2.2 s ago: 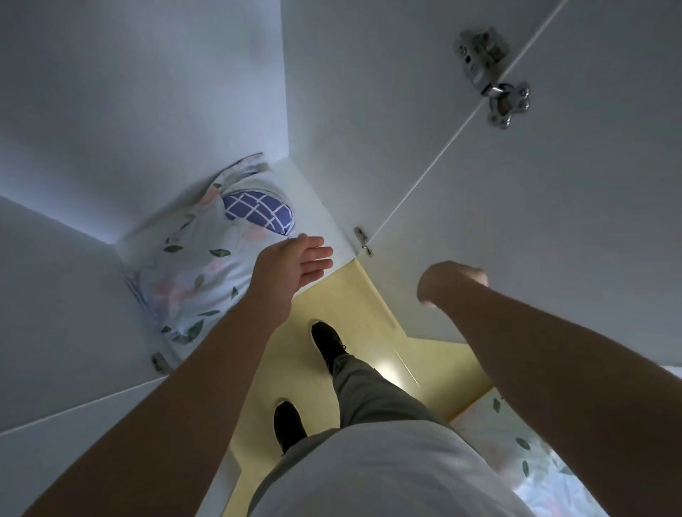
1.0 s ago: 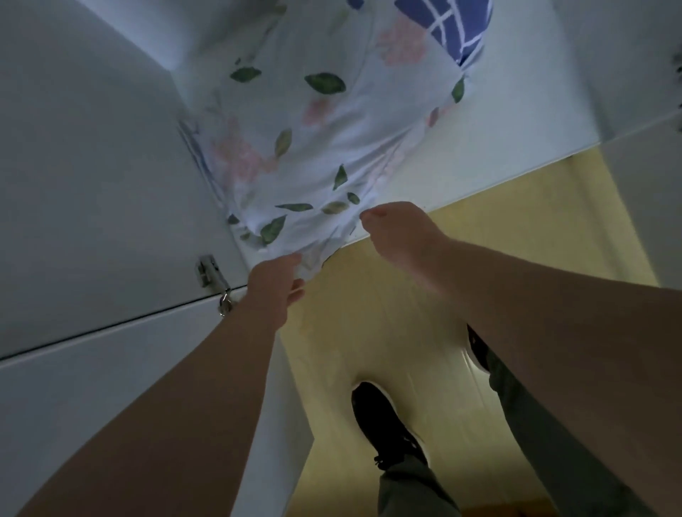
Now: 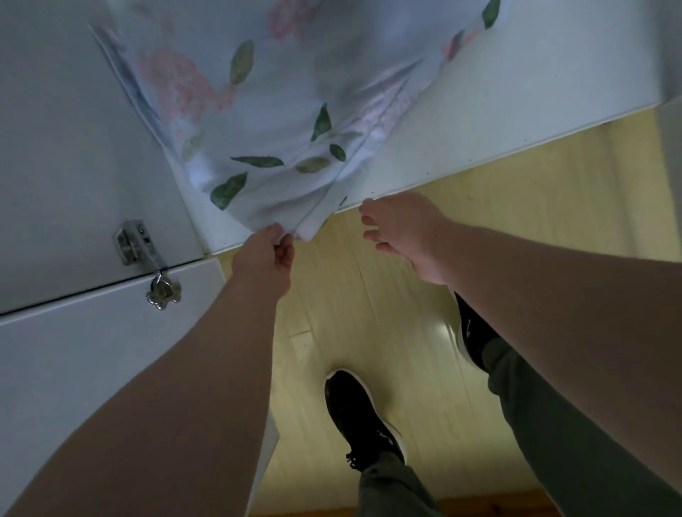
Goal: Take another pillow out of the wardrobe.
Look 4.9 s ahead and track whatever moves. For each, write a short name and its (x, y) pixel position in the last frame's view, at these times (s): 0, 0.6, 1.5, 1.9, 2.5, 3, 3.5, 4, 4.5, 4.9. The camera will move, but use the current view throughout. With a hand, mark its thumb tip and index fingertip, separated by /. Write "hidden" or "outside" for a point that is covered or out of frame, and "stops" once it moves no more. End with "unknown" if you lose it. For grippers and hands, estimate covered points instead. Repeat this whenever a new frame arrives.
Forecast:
floral pillow with blue checked insert: (288, 91) outside hidden hidden hidden hidden hidden hidden hidden hidden

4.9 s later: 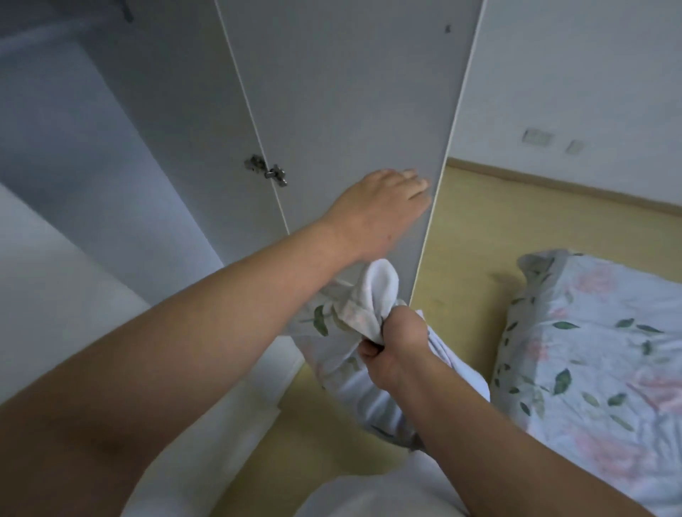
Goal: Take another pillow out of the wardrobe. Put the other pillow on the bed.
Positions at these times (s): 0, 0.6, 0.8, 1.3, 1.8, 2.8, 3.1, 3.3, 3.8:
floral pillow with blue checked insert: (362, 368) (459, 333) (462, 338) (392, 364) (307, 379) (322, 316) (368, 273) (414, 238) (478, 151)
white wardrobe door with black knob: (357, 107) (354, 107) (354, 99) (290, 117) (177, 162) (146, 165) (176, 142) (176, 142) hidden
left hand: (384, 214)/(416, 200) (437, 188)/(437, 167) (437, 200)/(429, 198) (343, 247)/(346, 247) (227, 284)/(249, 255) (169, 276)/(191, 239) (308, 264)/(324, 217) (400, 222)/(398, 197) (480, 118)/(474, 120)
right hand: (381, 323)/(377, 314) (493, 297)/(502, 283) (496, 295)/(503, 277) (444, 307)/(455, 303) (351, 324)/(351, 314) (349, 262)/(349, 251) (390, 227)/(380, 220) (430, 190)/(411, 187) (545, 81)/(522, 91)

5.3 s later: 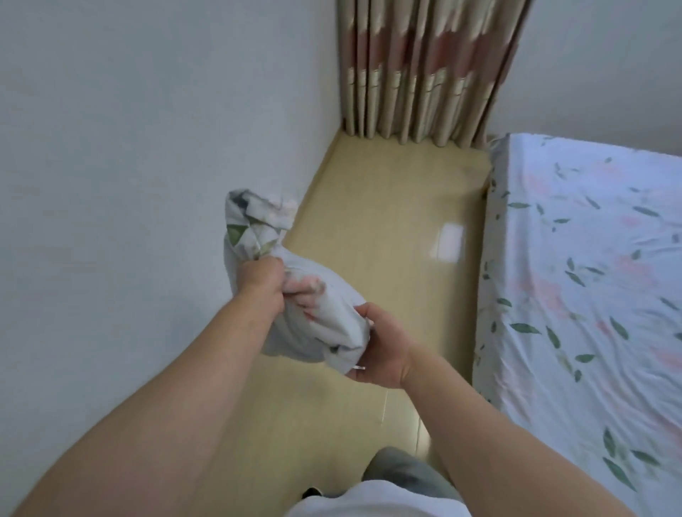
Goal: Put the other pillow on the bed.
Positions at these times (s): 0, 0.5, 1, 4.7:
floral pillow with blue checked insert: (304, 304) (359, 172) (388, 91) outside
right hand: (345, 317)/(334, 325) (413, 134)/(410, 163) (422, 77)/(404, 104) outside

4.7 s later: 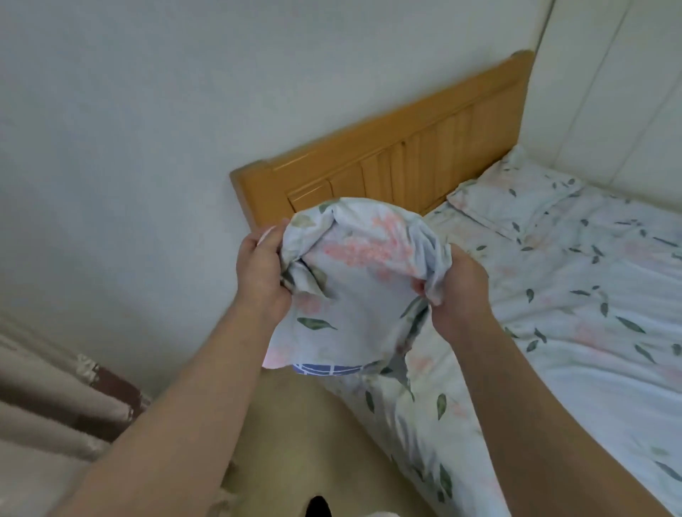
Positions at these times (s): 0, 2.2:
floral pillow with blue checked insert: (352, 288) (404, 178)
left hand: (295, 228)/(287, 230) (407, 131)/(412, 141)
right hand: (428, 238)/(424, 248) (471, 145)/(465, 149)

